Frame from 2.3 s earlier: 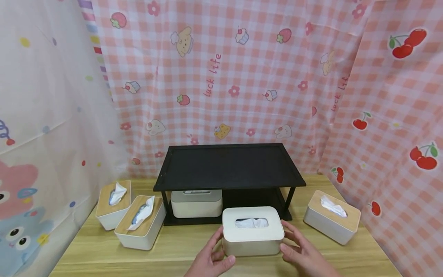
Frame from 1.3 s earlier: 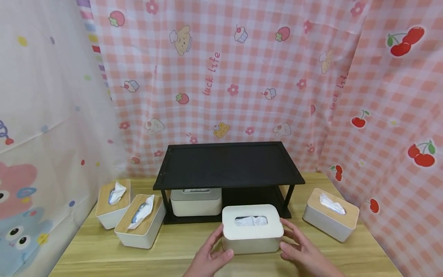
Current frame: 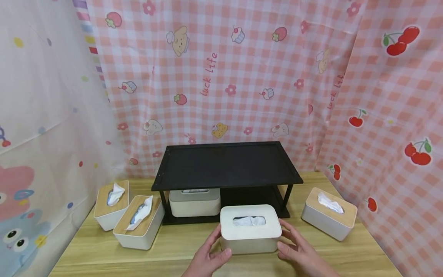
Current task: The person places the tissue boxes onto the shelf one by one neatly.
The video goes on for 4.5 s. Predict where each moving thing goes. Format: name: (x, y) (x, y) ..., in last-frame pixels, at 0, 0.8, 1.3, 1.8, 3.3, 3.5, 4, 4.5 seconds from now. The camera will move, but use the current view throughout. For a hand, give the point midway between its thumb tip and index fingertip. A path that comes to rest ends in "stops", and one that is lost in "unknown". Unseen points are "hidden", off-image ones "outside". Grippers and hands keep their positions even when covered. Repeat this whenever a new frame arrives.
cream tissue box with white lid: (251, 229) (252, 226) (252, 222) (250, 220) (250, 216) stops
left hand: (224, 230) (225, 228) (227, 223) (226, 224) (226, 223) (226, 223) (227, 221) (227, 219)
right hand: (275, 224) (274, 224) (275, 221) (273, 221) (271, 219) (271, 218) (272, 215) (272, 213)

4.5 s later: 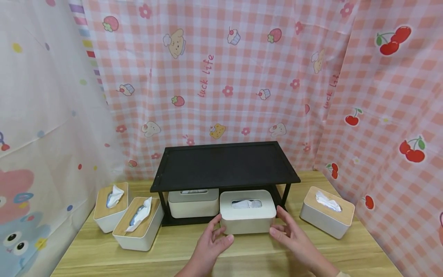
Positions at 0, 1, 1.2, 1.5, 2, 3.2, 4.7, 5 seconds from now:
cream tissue box with white lid: (248, 212) (247, 210) (247, 210) (247, 209) (247, 208) (247, 204) (246, 200) (246, 200)
left hand: (226, 219) (226, 218) (226, 218) (228, 219) (229, 219) (230, 212) (231, 206) (231, 206)
right hand: (270, 212) (269, 213) (268, 214) (269, 214) (268, 213) (266, 210) (265, 205) (265, 205)

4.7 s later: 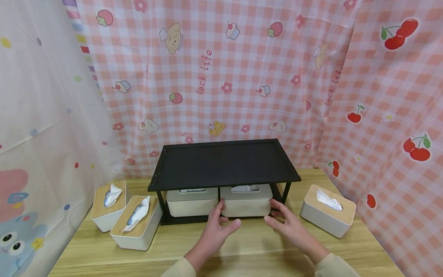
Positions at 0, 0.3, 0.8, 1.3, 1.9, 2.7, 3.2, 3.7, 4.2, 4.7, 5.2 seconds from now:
left hand: (230, 205) (230, 205) (230, 204) (229, 203) (229, 203) (229, 204) (228, 208) (204, 228) (194, 236) (206, 238) (235, 242)
right hand: (265, 204) (264, 204) (264, 203) (264, 203) (265, 200) (265, 199) (266, 201) (276, 212) (292, 220) (324, 224) (349, 216)

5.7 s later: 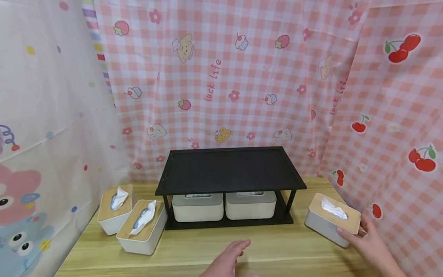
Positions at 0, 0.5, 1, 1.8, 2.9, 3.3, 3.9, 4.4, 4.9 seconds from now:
white tissue box with wooden lid: (332, 219) (332, 218) (333, 220) (329, 232) (274, 241) (251, 244) (226, 245) (223, 246) (222, 247)
left hand: (252, 251) (256, 253) (257, 255) (257, 255) (246, 250) (229, 249) (205, 250) (202, 254) (202, 256)
right hand: (340, 214) (341, 211) (344, 212) (340, 224) (283, 229) (262, 230) (241, 232) (241, 242) (241, 240)

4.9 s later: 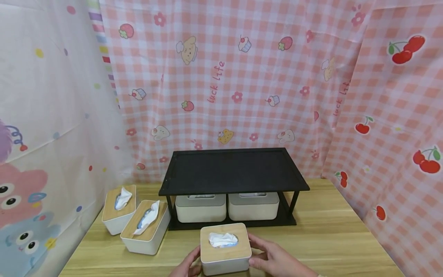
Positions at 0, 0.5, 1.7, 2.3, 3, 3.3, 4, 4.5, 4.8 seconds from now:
white tissue box with wooden lid: (225, 248) (225, 247) (223, 245) (221, 244) (220, 242) (219, 242) (215, 236) (211, 225) (207, 215)
right hand: (244, 240) (245, 236) (243, 230) (242, 230) (242, 229) (242, 227) (238, 222) (235, 212) (231, 203)

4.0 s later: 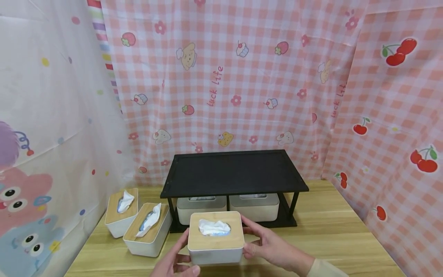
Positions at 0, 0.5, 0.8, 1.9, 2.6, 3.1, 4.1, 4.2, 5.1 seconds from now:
white tissue box with wooden lid: (216, 237) (211, 226) (207, 216) (200, 189) (197, 181) (196, 178) (190, 169) stops
left hand: (195, 238) (189, 228) (186, 218) (181, 190) (178, 184) (178, 183) (163, 167) stops
right hand: (239, 223) (235, 213) (231, 203) (222, 180) (219, 180) (217, 178) (208, 171) stops

